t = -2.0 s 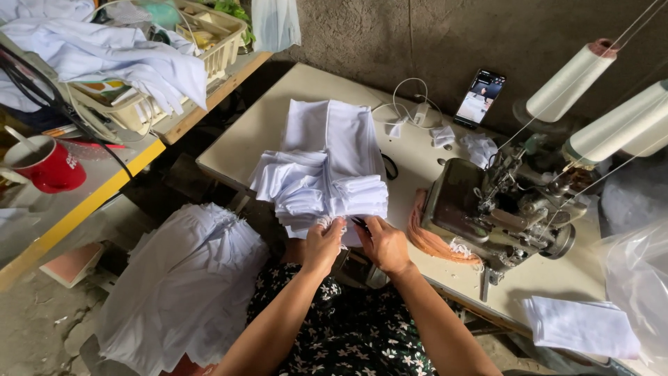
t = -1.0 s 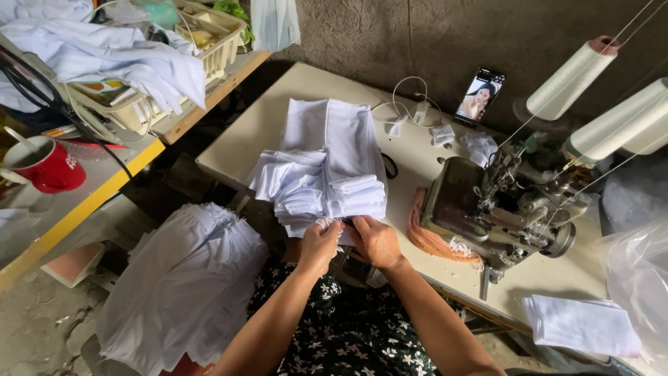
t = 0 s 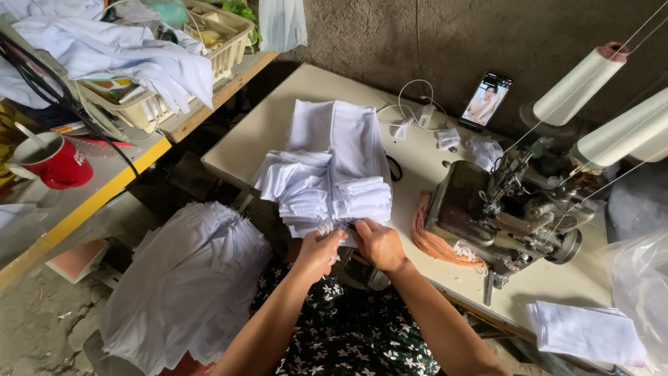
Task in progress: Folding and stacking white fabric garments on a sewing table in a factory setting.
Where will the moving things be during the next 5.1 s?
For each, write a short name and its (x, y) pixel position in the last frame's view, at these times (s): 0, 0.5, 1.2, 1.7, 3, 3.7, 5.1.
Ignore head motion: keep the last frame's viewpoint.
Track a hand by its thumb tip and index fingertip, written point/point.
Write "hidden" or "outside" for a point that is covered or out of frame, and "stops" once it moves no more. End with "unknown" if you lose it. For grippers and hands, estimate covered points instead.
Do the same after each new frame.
black thread snips: (352, 227) (358, 228) (358, 232) (487, 269) (439, 281) (400, 229) (394, 233)
bunch of white fabric trimmings: (328, 230) (328, 229) (336, 232) (401, 273) (420, 276) (370, 253) (426, 280)
small clump of white fabric trimmings: (466, 252) (466, 252) (466, 252) (490, 259) hidden hidden hidden
left hand: (343, 229)/(345, 243) (350, 223)/(343, 235) (349, 232)/(352, 243) (416, 277)/(406, 284) (417, 254)/(433, 273) (376, 232)/(371, 248) (428, 252)/(426, 268)
right hand: (353, 231)/(358, 230) (353, 232)/(365, 234) (357, 237)/(363, 238) (474, 261)/(483, 272) (420, 285)/(427, 277) (394, 243)/(395, 229) (447, 267)/(421, 267)

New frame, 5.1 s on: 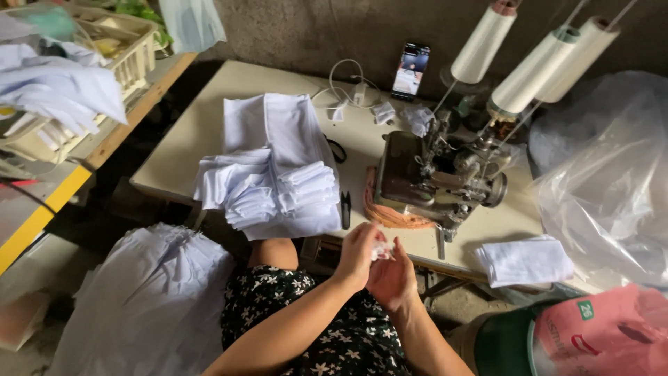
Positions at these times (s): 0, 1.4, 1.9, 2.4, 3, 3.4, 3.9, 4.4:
black thread snips: (345, 210) (345, 210) (345, 210) (345, 210) (345, 211) (348, 225) (262, 217) hidden
left hand: (378, 225)/(380, 240) (303, 288)/(306, 285) (254, 196)/(238, 175) (243, 197)/(243, 204) (261, 199)/(243, 192) (249, 212)/(249, 201) (248, 213)/(247, 214) (239, 221)/(240, 219)

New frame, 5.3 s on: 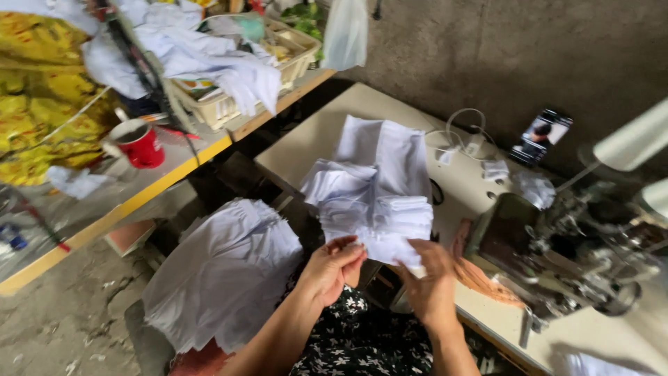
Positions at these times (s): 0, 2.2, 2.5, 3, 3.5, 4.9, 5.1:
stack of white cuffed garments: (374, 188) (374, 188) (380, 184) (379, 180) (380, 178) (382, 175) (386, 178)
left hand: (359, 249)/(356, 240) (343, 175)/(344, 160) (339, 180)/(339, 170) (377, 238)/(373, 211) (372, 247)/(376, 211) (377, 228)/(380, 202) (370, 148)/(377, 139)
right hand: (395, 262)/(406, 241) (627, 275)/(624, 270) (514, 203)/(520, 192) (378, 225)/(388, 196) (372, 243)/(396, 211) (381, 242)/(402, 210) (382, 242)/(402, 208)

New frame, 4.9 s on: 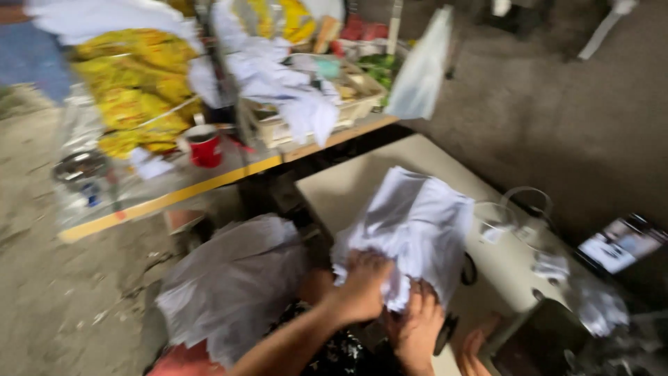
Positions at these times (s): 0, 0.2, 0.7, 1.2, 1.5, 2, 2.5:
left hand: (382, 291)/(393, 263) (399, 205)/(410, 198) (431, 191)/(427, 181) (438, 177)/(432, 162) (409, 170)/(380, 162) (412, 181)/(401, 174) (416, 204)/(421, 191)
right hand: (383, 307)/(414, 279) (384, 306)/(415, 278) (388, 294)/(419, 272) (415, 292)/(418, 279) (398, 293)/(418, 277) (395, 294)/(419, 279) (400, 290)/(418, 278)

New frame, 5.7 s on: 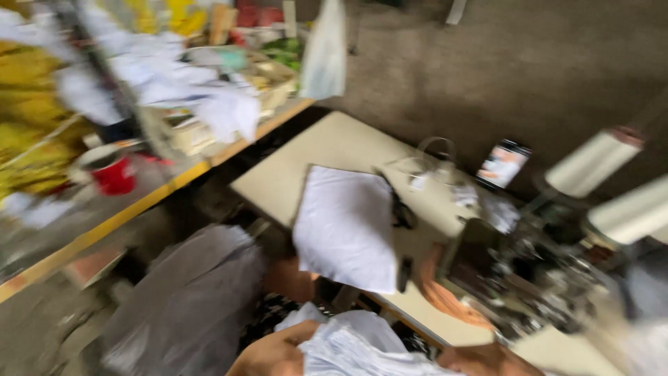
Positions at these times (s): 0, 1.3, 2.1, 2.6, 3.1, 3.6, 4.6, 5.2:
stack of white cuffed garments: (360, 353) (383, 348) (314, 317) (294, 184) (234, 55) (239, 50) (164, 142) (164, 142)
left hand: (314, 354)/(337, 346) (340, 316)/(365, 301) (319, 338)/(298, 263) (318, 172)/(313, 161) outside (232, 72)/(215, 55) (133, 370)/outside (126, 354)/(148, 342)
right hand: outside/(444, 374) (448, 342)/(434, 300) (351, 284)/(345, 260) (397, 243)/(416, 209) (413, 245)/(434, 224) (397, 256)/(415, 237) (383, 306)/(393, 289) (383, 307)/(394, 291)

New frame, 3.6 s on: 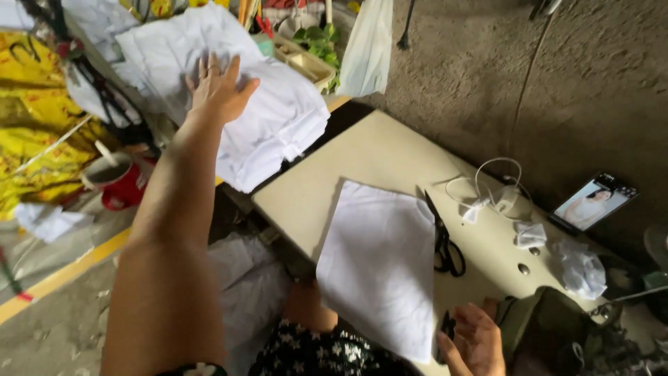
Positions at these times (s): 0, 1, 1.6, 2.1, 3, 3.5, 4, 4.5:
stack of white cuffed garments: (235, 99) (169, 192) stops
stack of white garments with ragged edges: (245, 292) (245, 292) (245, 292) (227, 288) (252, 242) (297, 269) (345, 305) (371, 275)
left hand: (256, 76)/(238, 52) outside outside/(157, 361) (140, 353)/(159, 353) (208, 260)/(215, 261) (273, 364)/(255, 332) outside outside/(241, 361)
right hand: (441, 333)/(466, 306) outside/(431, 371) outside/(431, 372) outside/(432, 371) outside/(428, 363) outside/(289, 353) outside outside/(514, 352)

